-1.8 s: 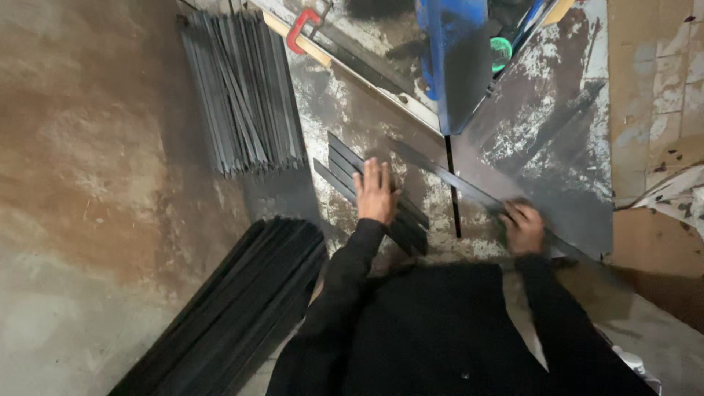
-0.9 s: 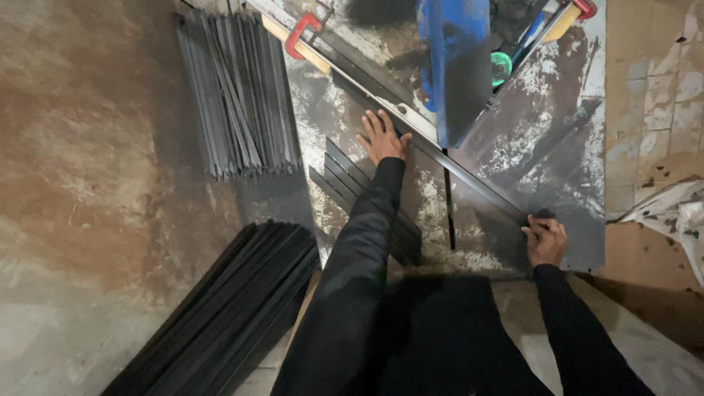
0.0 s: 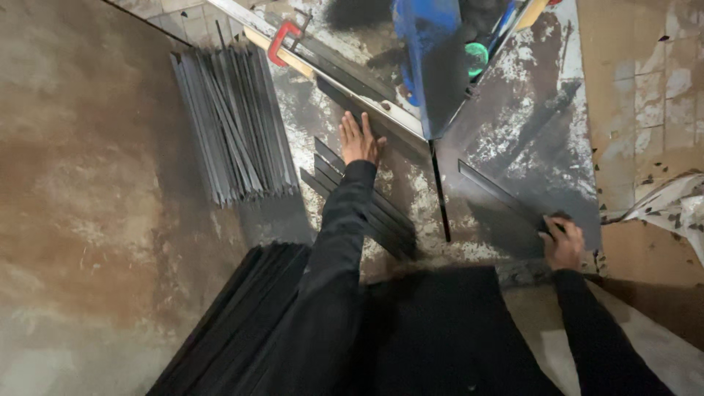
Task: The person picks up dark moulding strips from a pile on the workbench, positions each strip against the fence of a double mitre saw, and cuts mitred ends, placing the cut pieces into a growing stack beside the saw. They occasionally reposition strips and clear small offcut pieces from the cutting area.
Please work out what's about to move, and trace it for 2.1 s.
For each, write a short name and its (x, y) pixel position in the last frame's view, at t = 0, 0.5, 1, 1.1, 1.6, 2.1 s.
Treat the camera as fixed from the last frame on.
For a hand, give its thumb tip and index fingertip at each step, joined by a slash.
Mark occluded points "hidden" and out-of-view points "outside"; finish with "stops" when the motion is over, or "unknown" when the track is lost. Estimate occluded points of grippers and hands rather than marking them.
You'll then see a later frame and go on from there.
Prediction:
dark moulding strip: (515, 205) (495, 230) (408, 170) (405, 165) (387, 152) (384, 141)
short mitred dark moulding piece: (372, 121) (371, 201) (354, 189) stops
left hand: (388, 134)/(362, 105) (384, 207)/(369, 183) (409, 167)/(384, 144) (404, 157)/(377, 135) (400, 154)/(366, 130) (407, 155)/(372, 131)
right hand: (536, 227)/(544, 211) (523, 253)/(523, 240) (460, 198)/(481, 183) (460, 189)/(473, 180) (444, 184)/(463, 173) (526, 210)/(544, 209)

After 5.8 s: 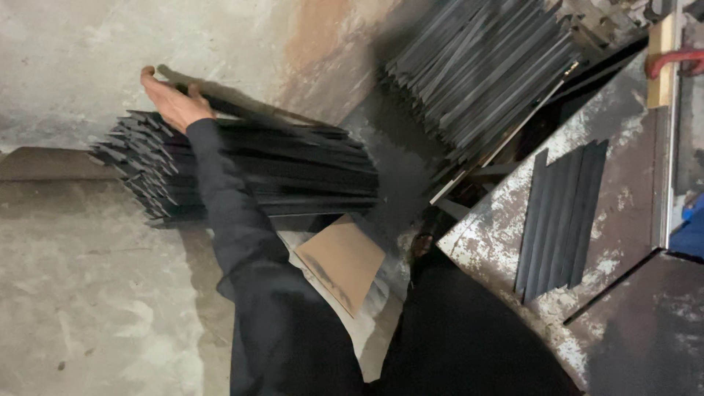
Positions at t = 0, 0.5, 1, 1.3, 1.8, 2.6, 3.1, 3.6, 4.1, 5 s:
dark moulding strip: (248, 112) (327, 101) (468, 24) outside (639, 355) (606, 334) (609, 339) (606, 344) outside (606, 323)
left hand: (185, 80)/(148, 63) (246, 80)/(245, 95) (264, 119)/(274, 106) (539, 153)/(543, 159) (627, 159)/(609, 142) (594, 201)/(606, 156) (601, 213)/(605, 156) (602, 211)/(607, 152) (583, 206)/(600, 163) (593, 242)/(607, 204)

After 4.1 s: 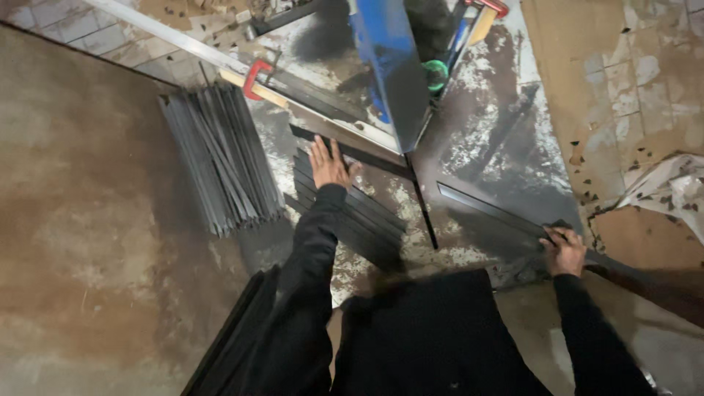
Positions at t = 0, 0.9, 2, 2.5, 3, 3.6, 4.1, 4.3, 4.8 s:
dark moulding strip: (567, 244) (459, 196) (419, 172) (492, 211) (415, 189) (366, 148) (351, 142) stops
short mitred dark moulding piece: (352, 152) (330, 187) stops
short mitred dark moulding piece: hidden hidden hidden (350, 151) (353, 185) (332, 177) stops
left hand: (361, 162)/(330, 135) (394, 168)/(366, 147) (373, 144)/(330, 124) (362, 159)/(333, 136) (369, 197)/(353, 176) (383, 156)/(350, 135) (378, 152)/(338, 131) (378, 150)/(337, 130) (374, 146)/(334, 125)
right hand: (535, 233)/(543, 221) (508, 223)/(514, 211) (520, 224)/(525, 216) (538, 236)/(541, 224) (467, 213)/(468, 202) (429, 176)/(433, 169) (442, 173)/(448, 174) (499, 191)/(504, 197) (573, 257)/(585, 266)

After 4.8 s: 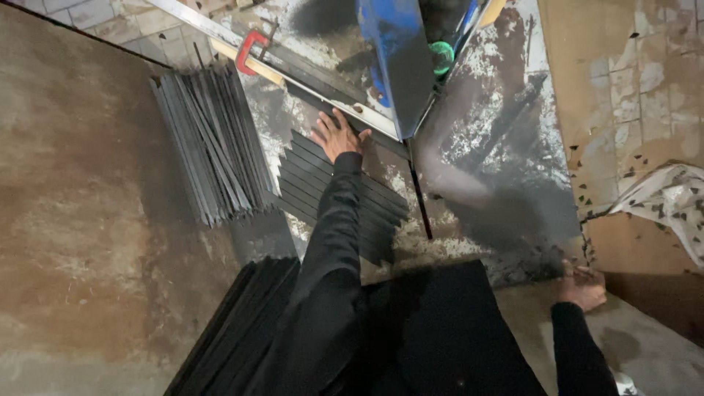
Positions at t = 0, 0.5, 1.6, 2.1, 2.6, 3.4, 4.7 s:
dark moulding strip: (347, 121) (347, 159) stops
dark moulding strip: hidden hidden hidden (154, 362) (183, 323) (445, 160) (465, 191)
left hand: (372, 130)/(332, 105) (368, 168)/(345, 142) outside (144, 393)/outside (160, 340)/(165, 334) (237, 214)/(252, 201) (366, 140)/(333, 116)
right hand: (567, 251)/(578, 261) (449, 222)/(452, 205) unknown

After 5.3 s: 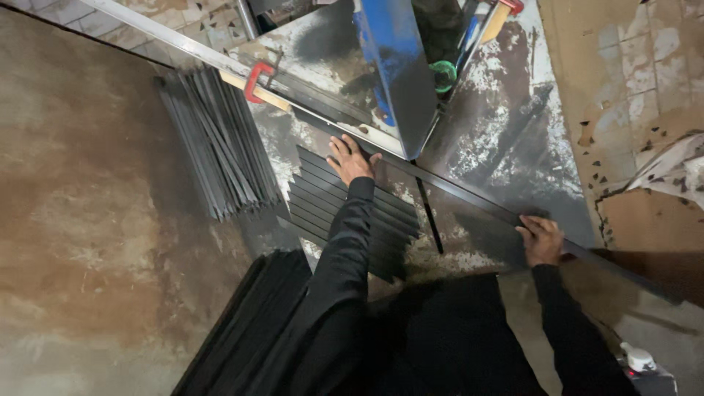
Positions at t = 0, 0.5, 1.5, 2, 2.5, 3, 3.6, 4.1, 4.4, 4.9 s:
dark moulding strip: (484, 205) (484, 200) (476, 196) (420, 169) (410, 159) (421, 162) stops
short mitred dark moulding piece: hidden hidden (355, 167) (320, 147) stops
left hand: (382, 155)/(341, 131) (381, 147)/(339, 123) (398, 185)/(380, 161) (370, 140)/(335, 123) (380, 141)/(338, 118) (382, 138)/(339, 116) (388, 139)/(346, 119) stops
right hand: (511, 222)/(517, 211) (519, 222)/(527, 212) (472, 205)/(484, 185) (488, 206)/(492, 197) (471, 197)/(477, 191) (506, 205)/(509, 195) (500, 203)/(505, 190) (494, 200)/(501, 189) stops

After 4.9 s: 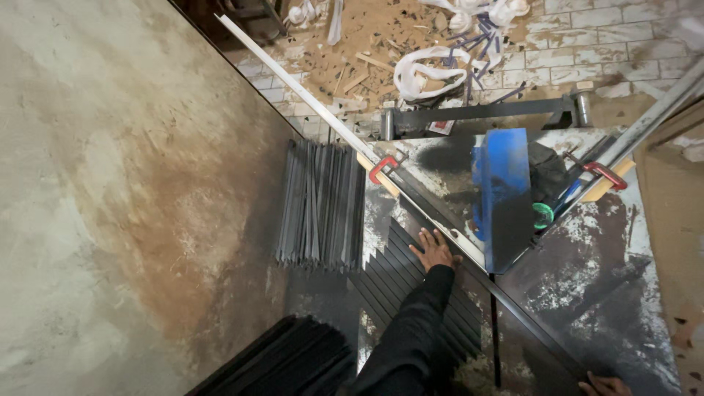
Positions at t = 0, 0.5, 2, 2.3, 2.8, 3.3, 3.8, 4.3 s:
dark moulding strip: (495, 289) (496, 292) (500, 301) (499, 300) (587, 385) (505, 317) (464, 269) (447, 255)
short mitred dark moulding piece: hidden hidden hidden hidden (446, 268) (439, 273) (422, 257) (422, 257)
left hand: (464, 257)/(433, 225) (464, 258)/(433, 226) (461, 263)/(430, 231) (460, 258)/(430, 225) (451, 277)/(434, 245) (445, 298)/(433, 269) (473, 284)/(453, 254) (467, 275)/(438, 243)
right hand: (567, 365)/(577, 353) (571, 370)/(578, 358) outside/(613, 395) outside/(615, 394) outside (544, 359)/(552, 348) (521, 317)/(523, 312) (503, 301)/(505, 297)

